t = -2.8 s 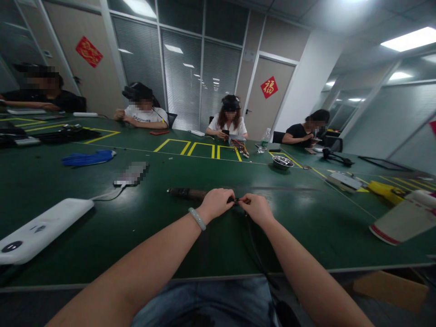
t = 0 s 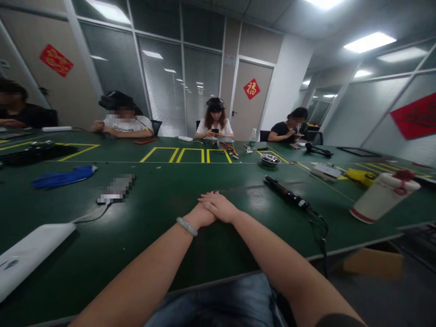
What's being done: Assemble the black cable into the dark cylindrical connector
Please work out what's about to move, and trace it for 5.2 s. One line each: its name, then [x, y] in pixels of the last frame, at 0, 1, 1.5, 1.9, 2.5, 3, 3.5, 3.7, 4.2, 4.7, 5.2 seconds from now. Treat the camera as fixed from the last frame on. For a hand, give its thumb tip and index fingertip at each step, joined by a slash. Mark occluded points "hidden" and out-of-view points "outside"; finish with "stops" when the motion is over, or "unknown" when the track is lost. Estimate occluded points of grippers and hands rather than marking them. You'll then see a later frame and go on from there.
dark cylindrical electric screwdriver: [287, 193] [287, 193] [287, 193] [287, 193] [283, 192] [278, 191] [203, 207] [203, 206] [198, 207] [188, 203] [191, 200]
black cable: [323, 236] [323, 236] [323, 236] [323, 236] [323, 236] [310, 224] [235, 222] [237, 226] [241, 234] [201, 265] [225, 249]
left hand: [218, 210]/[224, 200] [220, 211]/[225, 199] [220, 211]/[226, 200] [223, 210]/[225, 198] [224, 209]/[223, 196] [224, 209]/[223, 195] [226, 201]/[228, 186] [229, 209]/[228, 188] [227, 213]/[228, 200] [216, 208]/[218, 197] [223, 206]/[224, 195]
right hand: [205, 204]/[199, 200] [206, 204]/[200, 200] [207, 204]/[201, 200] [215, 199]/[211, 192] [283, 193]/[297, 193] [279, 195]/[288, 194] [217, 215]/[217, 197] [223, 217]/[222, 194] [246, 219]/[251, 216] [221, 209]/[226, 211] [232, 205]/[233, 203]

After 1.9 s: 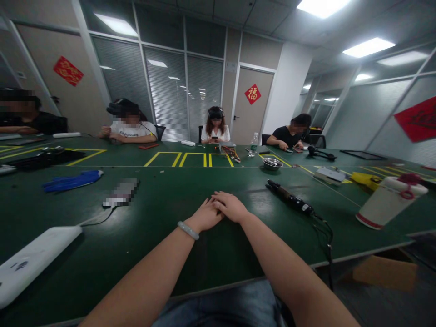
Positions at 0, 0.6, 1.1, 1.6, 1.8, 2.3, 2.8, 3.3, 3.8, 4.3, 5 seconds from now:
dark cylindrical electric screwdriver: [289, 197] [286, 195] [280, 195] [205, 211] [204, 210] [198, 211] [189, 208] [193, 204] stops
black cable: [330, 243] [330, 243] [313, 227] [234, 226] [238, 229] [248, 235] [201, 267] [229, 252] [240, 247] [235, 250] [234, 252]
left hand: [225, 214]/[227, 201] [226, 212]/[224, 200] [226, 213]/[224, 199] [228, 205]/[229, 190] [230, 213]/[230, 192] [229, 217]/[230, 204] [218, 212]/[220, 201] [225, 210]/[226, 199] [227, 206]/[226, 204] stops
right hand: [217, 203]/[213, 196] [285, 197]/[300, 197] [281, 199]/[291, 197] [219, 219]/[219, 201] [225, 221]/[224, 197] [248, 224]/[253, 221] [223, 213]/[228, 215] [234, 209]/[235, 207] [236, 205]/[234, 204] [233, 206]/[231, 205] [231, 206]/[229, 206]

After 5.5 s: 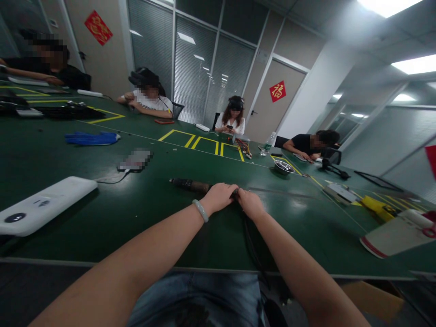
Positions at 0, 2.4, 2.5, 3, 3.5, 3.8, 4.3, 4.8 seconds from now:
dark cylindrical electric screwdriver: [204, 188] [319, 211] [319, 211] [319, 211] [308, 204] [295, 200] [216, 193] [199, 190]
black cable: [251, 242] [365, 260] [365, 260] [365, 260] [365, 260] [340, 243] [266, 218] [254, 228]
left hand: [235, 199]/[239, 189] [228, 203]/[231, 193] [230, 203]/[233, 193] unknown
right hand: [239, 196]/[237, 194] [215, 197]/[210, 190] [225, 188]/[221, 185] [289, 193]/[298, 189] [310, 212]/[320, 216] [300, 208]/[307, 208] [228, 199]/[229, 192] [230, 202]/[234, 188]

